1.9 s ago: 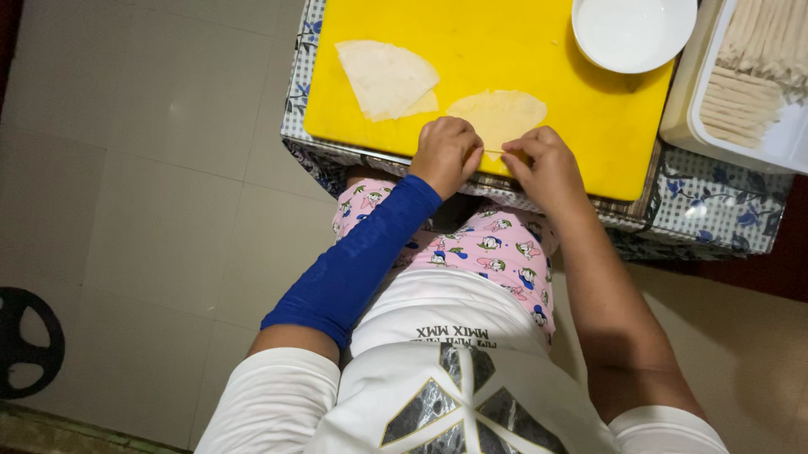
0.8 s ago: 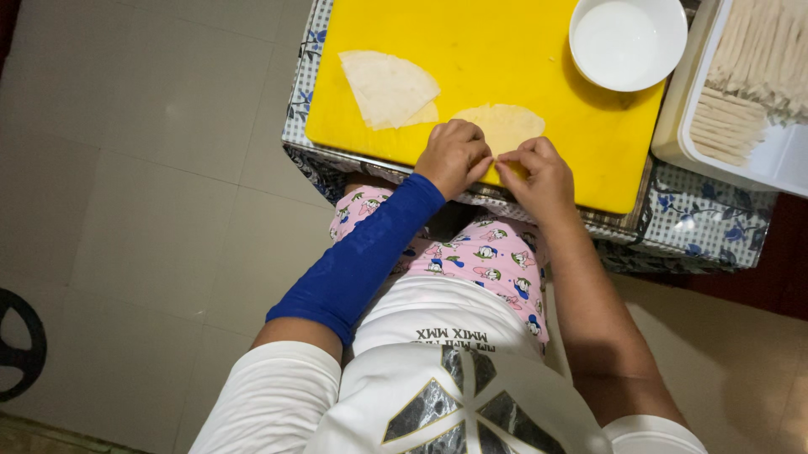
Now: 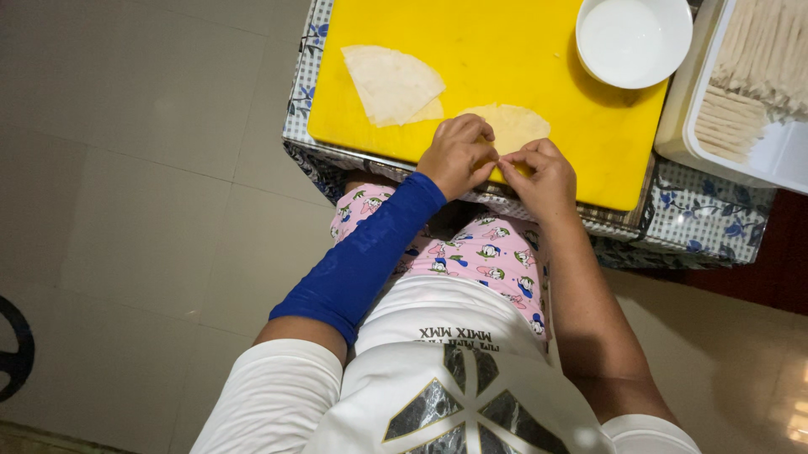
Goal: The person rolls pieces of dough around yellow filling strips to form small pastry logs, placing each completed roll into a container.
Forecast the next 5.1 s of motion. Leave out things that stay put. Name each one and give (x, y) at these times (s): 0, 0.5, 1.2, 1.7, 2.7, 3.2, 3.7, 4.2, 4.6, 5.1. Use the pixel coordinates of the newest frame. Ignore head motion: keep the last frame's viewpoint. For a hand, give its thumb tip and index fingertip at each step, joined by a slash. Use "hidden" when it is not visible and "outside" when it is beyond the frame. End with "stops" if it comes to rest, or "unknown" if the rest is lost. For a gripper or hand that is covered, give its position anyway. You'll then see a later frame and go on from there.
left hand: (491, 165)/(489, 159) (492, 164)/(488, 158) (488, 189)/(502, 152) (501, 194)/(506, 158) (526, 198)/(518, 122) (519, 194)/(519, 113) (498, 170)/(512, 141) (503, 170)/(518, 140) (509, 168)/(524, 132) (497, 157)/(519, 130)
right hand: (501, 165)/(508, 158) (501, 170)/(506, 158) (503, 165)/(508, 157) (528, 163)/(527, 140) (538, 156)/(540, 143) (516, 147)/(521, 135) (516, 150)/(521, 134) (555, 147)/(556, 138) (544, 146)/(547, 140) (514, 147)/(521, 142)

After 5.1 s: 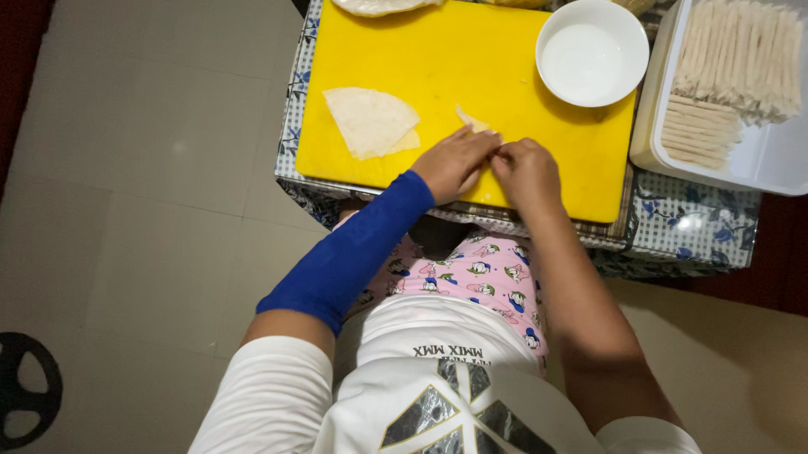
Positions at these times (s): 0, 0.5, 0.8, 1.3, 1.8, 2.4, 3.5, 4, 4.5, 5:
thin dough wrapper wedge: (480, 127) (478, 144) (479, 143) (477, 139) (478, 141) (478, 142) (499, 138) (509, 139) (505, 118) (734, 139)
left hand: (478, 168)/(496, 141) (462, 175)/(477, 152) (462, 174)/(476, 151) (464, 172)/(476, 149) (464, 175)/(476, 149) (466, 176)/(477, 152) (515, 197)/(529, 129) (514, 179)/(526, 107) (476, 155)/(473, 121) (477, 156)/(477, 122)
right hand: (493, 157)/(500, 153) (560, 109)/(572, 93) (557, 70)/(580, 58) (474, 192)/(483, 143) (476, 199)/(489, 145) (483, 156)/(505, 106) (552, 147)/(545, 126) (552, 141)/(554, 130) (511, 140)/(521, 120) (751, 106)/(763, 94)

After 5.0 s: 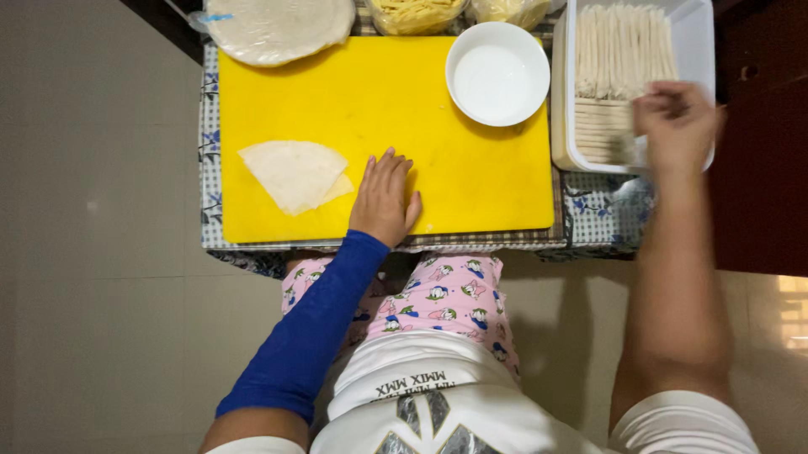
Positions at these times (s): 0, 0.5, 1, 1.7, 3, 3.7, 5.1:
thin dough wrapper wedge: (640, 132) (584, 68) (581, 65) hidden hidden hidden hidden
thin dough wrapper wedge: (293, 173) (293, 173) (293, 173) (293, 173) (242, 138) (407, 180) (416, 173)
left hand: (414, 194)/(406, 162) (414, 196)/(409, 167) (417, 194)/(410, 165) (399, 182)/(398, 165) (213, 139)/(221, 141) (392, 181)/(369, 160) (380, 170)/(367, 151)
right hand: (647, 101)/(654, 89) (585, 61)/(593, 51) (584, 45)/(582, 46) (466, 184)/(465, 174) (455, 188)/(452, 181) (437, 179)/(448, 149) (413, 5)/(400, 2)

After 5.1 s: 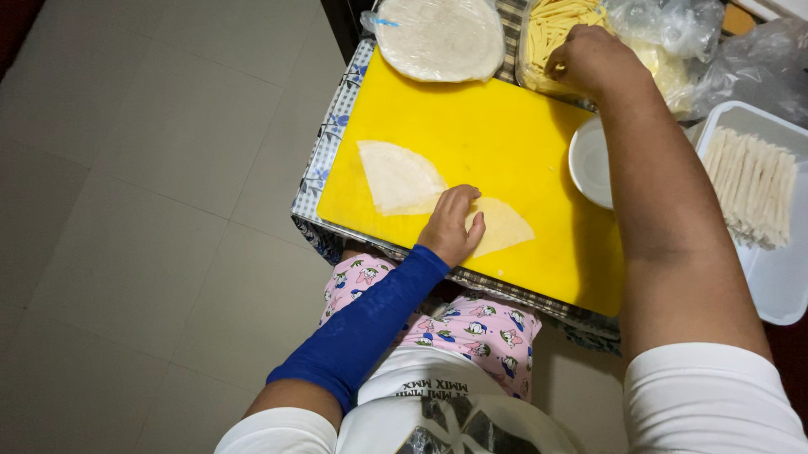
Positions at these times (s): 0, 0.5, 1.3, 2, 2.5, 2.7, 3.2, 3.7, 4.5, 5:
yellow filling strip: hidden hidden (549, 185) (517, 261) (501, 251) (495, 252) (496, 260) hidden hidden hidden
yellow filling strip: hidden hidden hidden (508, 262) (431, 214) stops
left hand: (478, 215)/(475, 195) (479, 214)/(476, 195) (488, 216)/(490, 202) (494, 262)/(498, 257) (421, 207)/(417, 195) (442, 229)/(441, 215) (479, 263)/(483, 255) stops
right hand: (562, 79)/(551, 71) (562, 73)/(557, 65) (567, 176)/(570, 164) (528, 267)/(535, 259) (511, 254)/(514, 248) (501, 260)/(507, 258) (500, 271)/(511, 256) (500, 264)/(503, 256) (496, 260)/(503, 258) (494, 267)/(500, 260)

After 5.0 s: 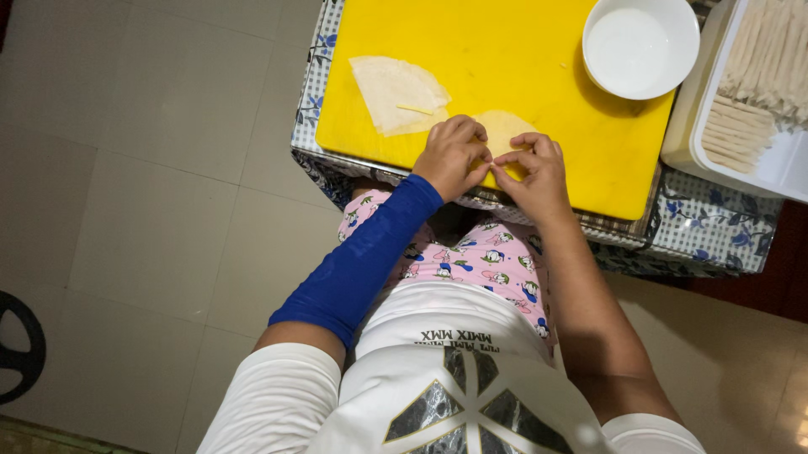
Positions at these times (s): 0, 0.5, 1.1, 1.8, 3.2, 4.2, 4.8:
left hand: (485, 165)/(482, 161) (484, 170)/(490, 152) (507, 211)/(498, 157) (512, 192)/(504, 124) (498, 183)/(495, 143) (492, 169)/(495, 142) (492, 174)/(498, 138)
right hand: (496, 171)/(501, 162) (497, 167)/(499, 159) (524, 156)/(526, 135) (503, 153)/(509, 141) (604, 60)/(608, 55) (495, 172)/(495, 117) (498, 191)/(514, 134)

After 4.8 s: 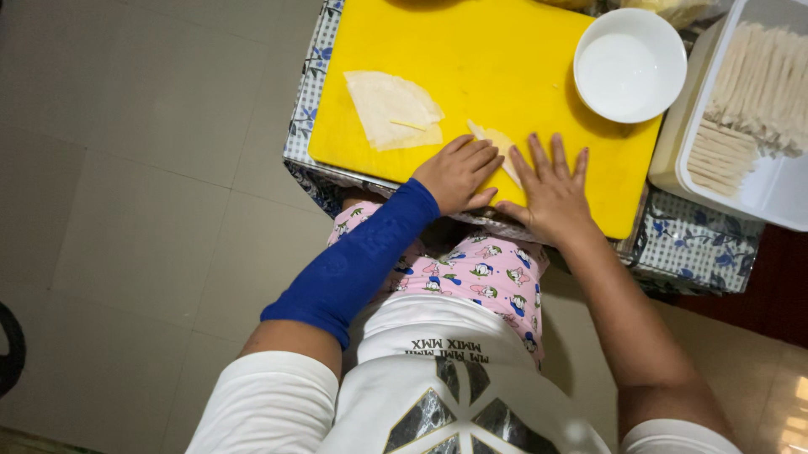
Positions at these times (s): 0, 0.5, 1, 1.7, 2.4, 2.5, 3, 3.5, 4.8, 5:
thin dough wrapper wedge: (499, 148) (507, 155) (522, 135) (521, 127) (705, 89) (704, 90) hidden hidden hidden hidden
yellow filling strip: (409, 125) (409, 125) (409, 125) (409, 125) (409, 125) (409, 125) (409, 125) (409, 125) (476, 120) (467, 125)
left hand: (491, 191)/(499, 156) (512, 209)/(515, 146) (547, 180)/(554, 106) (495, 166)/(498, 127) (497, 168)/(502, 135) (497, 168)/(502, 134) (491, 167)/(496, 134) (452, 133)/(457, 116) (384, 120)/(381, 117) (382, 98)/(380, 102)
right hand: (497, 208)/(514, 151) (527, 196)/(551, 151) (549, 183)/(562, 158) (525, 136)/(536, 111) (714, 75)/(733, 65) (709, 74)/(725, 66) (752, 50)/(759, 36) (513, 148)/(518, 138) (483, 124)/(481, 124) (475, 127)/(470, 127)

